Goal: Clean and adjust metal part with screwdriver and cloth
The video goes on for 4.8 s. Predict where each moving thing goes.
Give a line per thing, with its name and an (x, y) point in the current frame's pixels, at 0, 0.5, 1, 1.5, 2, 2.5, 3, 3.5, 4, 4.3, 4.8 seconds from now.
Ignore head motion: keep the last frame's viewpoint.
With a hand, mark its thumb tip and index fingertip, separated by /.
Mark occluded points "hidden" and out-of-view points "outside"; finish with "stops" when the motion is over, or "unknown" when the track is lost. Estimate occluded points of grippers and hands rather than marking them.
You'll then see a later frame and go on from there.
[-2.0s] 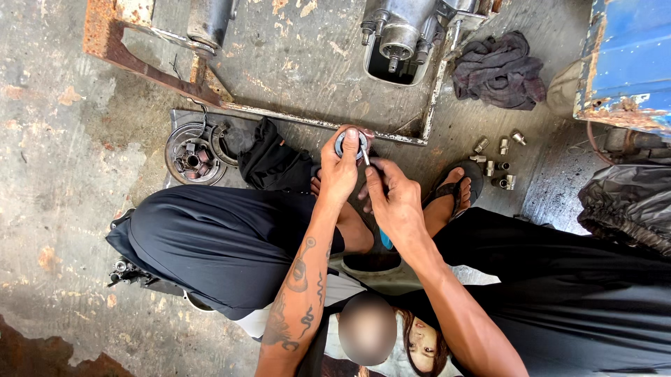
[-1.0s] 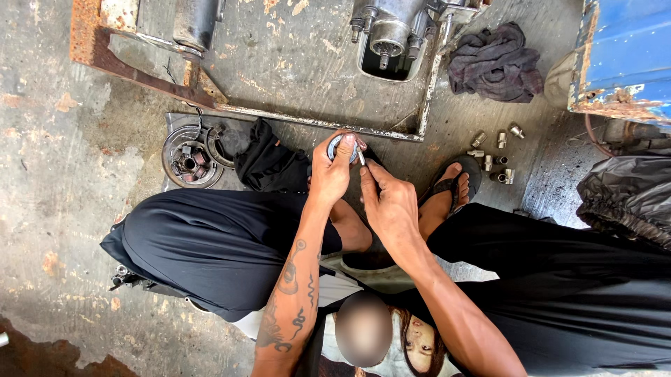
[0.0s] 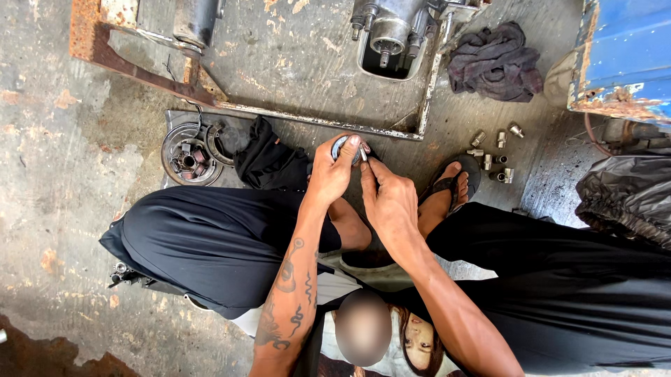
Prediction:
small metal ring: (346, 150) (347, 153) (342, 145) (345, 153) (347, 158) (350, 162) (353, 163) (357, 154) (362, 153) stops
blue-handled screwdriver: (377, 197) (378, 199) (377, 196) (373, 198) (375, 199) (380, 203) (386, 204) (391, 186) stops
left hand: (361, 137)/(368, 150) (361, 140)/(364, 160) (347, 128)/(365, 134) (345, 128)/(367, 149) (360, 135)/(370, 155) (356, 139)/(366, 161) (359, 138)/(368, 165) (352, 125)/(381, 136) (357, 128)/(380, 145) (361, 129)/(375, 133) (357, 132)/(367, 139)
right hand: (367, 167)/(366, 162) (369, 168)/(365, 167) (371, 169)/(359, 169) (367, 171)/(353, 176) (366, 168)/(354, 181) (366, 169)/(354, 190) (367, 168)/(364, 199) (373, 154)/(371, 171) (380, 150)/(372, 166) (383, 152)/(377, 162) (379, 153)/(375, 161)

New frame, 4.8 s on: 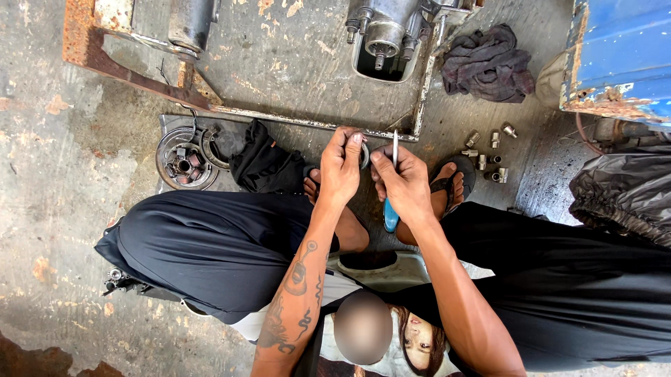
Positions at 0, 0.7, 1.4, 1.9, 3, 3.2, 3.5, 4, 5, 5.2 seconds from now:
small metal ring: (362, 154) (369, 150) (363, 135) (358, 133) (368, 143) (353, 137) (345, 134) (342, 136) (351, 150) (359, 143)
blue-handled screwdriver: (393, 183) (399, 178) (382, 195) (380, 194) (382, 193) (388, 180) (377, 187) (370, 198) (378, 191) (380, 189)
left hand: (355, 133)/(364, 139) (370, 140)/(376, 145) (353, 135)/(368, 115) (347, 131)/(365, 112) (349, 141)/(375, 120) (333, 130)/(360, 115) (326, 127)/(351, 113) (330, 123)/(350, 117) (356, 138)/(363, 143) (359, 137)/(378, 134)
right hand: (377, 153)/(373, 161) (389, 145)/(382, 154) (377, 157)/(361, 172) (373, 160)/(361, 174) (372, 156)/(361, 176) (387, 147)/(367, 161) (374, 164)/(364, 172) (355, 175)/(352, 178) (361, 164)/(355, 170) (369, 155)/(361, 164)

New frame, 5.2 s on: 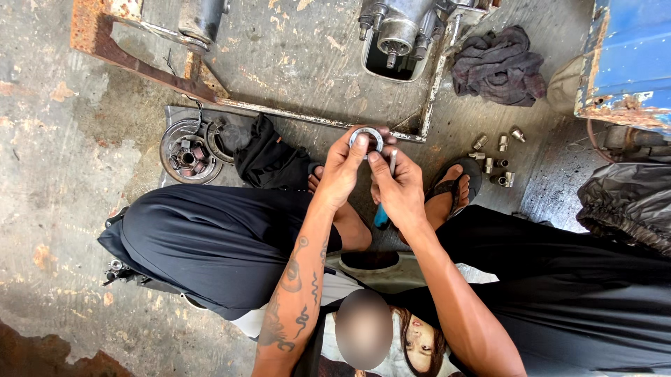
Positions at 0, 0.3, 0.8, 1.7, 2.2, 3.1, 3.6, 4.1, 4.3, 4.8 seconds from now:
small metal ring: (366, 143) (356, 140) (360, 146) (348, 153) (349, 156) (348, 159) (347, 156) (357, 153) stops
blue-handled screwdriver: (386, 191) (397, 180) (405, 184) (396, 191) (395, 192) (397, 199) (388, 198) (381, 205) stops
left hand: (367, 138)/(386, 135) (353, 128)/(373, 124) (357, 134)/(371, 133) (328, 122)/(369, 148) (346, 127)/(365, 155) (346, 132)/(365, 160) (342, 130)/(362, 157) (346, 127)/(370, 143) (343, 128)/(368, 142) (352, 130)/(373, 149)
right hand: (376, 156)/(368, 164) (401, 144)/(382, 154) (384, 155)/(376, 152) (371, 164)/(361, 165) (367, 167)/(363, 171) (361, 176)/(361, 178) (360, 170)/(355, 171) (370, 164)/(354, 179) (368, 164)/(356, 184) (369, 165)/(361, 189)

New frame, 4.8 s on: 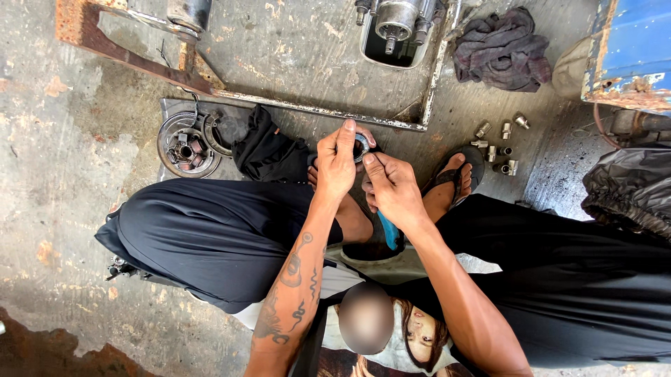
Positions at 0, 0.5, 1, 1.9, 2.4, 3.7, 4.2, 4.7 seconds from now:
small metal ring: (358, 148) (359, 149) (362, 148) (358, 141) (366, 143) (374, 142) (379, 142) (373, 144)
blue-handled screwdriver: (381, 198) (380, 198) (379, 194) (405, 183) (387, 195) (384, 207) (386, 206) (387, 197)
left hand: (351, 120)/(373, 139) (361, 122)/(378, 144) (360, 124)/(378, 143) (340, 123)/(371, 133) (353, 128)/(374, 132) (365, 138)/(379, 130) (368, 137)/(383, 129) (359, 132)/(382, 131)
right hand: (369, 156)/(362, 180) (372, 155)/(364, 179) (373, 153)/(363, 176) (408, 143)/(385, 157) (373, 155)/(365, 181) (381, 155)/(367, 181) (383, 156)/(370, 176) (381, 155)/(377, 170)

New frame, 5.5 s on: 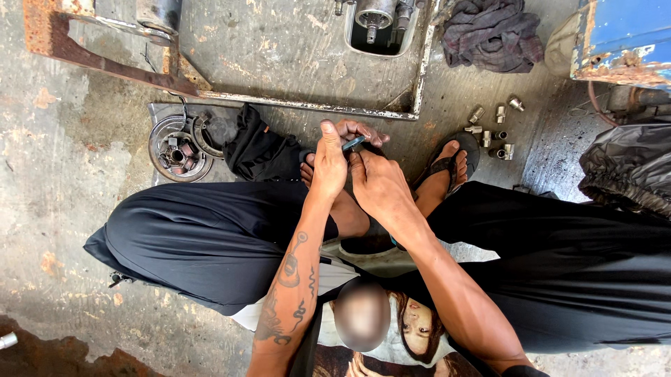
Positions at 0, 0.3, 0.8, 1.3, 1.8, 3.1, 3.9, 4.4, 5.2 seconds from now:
small metal ring: (353, 143) (353, 146) (350, 141) (353, 146) (338, 135) (344, 137) (352, 139) (354, 143) (350, 137)
blue-handled screwdriver: (376, 197) (380, 201) (383, 193) (382, 199) (390, 182) (377, 185) (382, 192) (382, 195) (392, 173)
left hand: (324, 122)/(374, 137) (325, 123)/(373, 140) (320, 120)/(371, 135) (323, 123)/(369, 138) (299, 112)/(349, 118) (328, 115)/(354, 125) (332, 124)/(356, 129) (336, 124)/(358, 130) (328, 116)/(364, 114)
right hand: (355, 155)/(356, 173) (355, 156)/(354, 178) (359, 148)/(362, 174) (352, 153)/(356, 180) (364, 141)/(364, 160) (355, 151)/(355, 153) (357, 154)/(360, 166) (358, 151)/(354, 176) (366, 140)/(367, 144)

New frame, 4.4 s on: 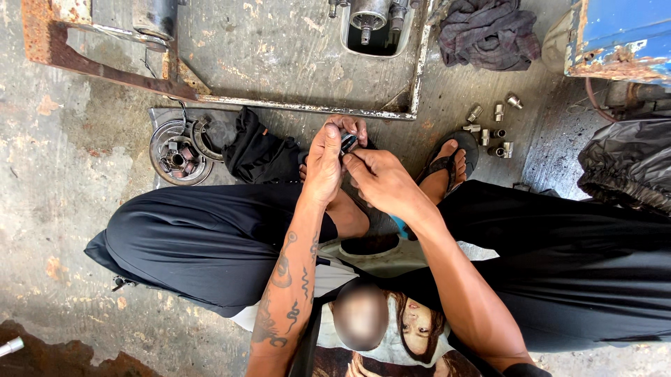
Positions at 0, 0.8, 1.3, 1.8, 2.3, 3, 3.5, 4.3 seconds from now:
small metal ring: (348, 143) (344, 138) (332, 137) (340, 139) (347, 141) (347, 143) (352, 145) (341, 135)
blue-handled screwdriver: (377, 195) (387, 173) (378, 180) (375, 188) (378, 192) (378, 194) (380, 203) (384, 192)
left hand: (329, 125)/(352, 131) (321, 118)/(358, 115) (317, 120)/(342, 127) (316, 124)/(354, 133) (325, 127)/(359, 136) (326, 129)/(359, 137) (331, 130)/(363, 138) (310, 116)/(349, 120)
right hand: (353, 151)/(350, 177) (361, 140)/(362, 144) (357, 149)/(350, 157) (349, 152)/(351, 159) (353, 154)/(355, 166) (349, 159)/(349, 173) (350, 158)/(351, 187) (360, 143)/(353, 168)

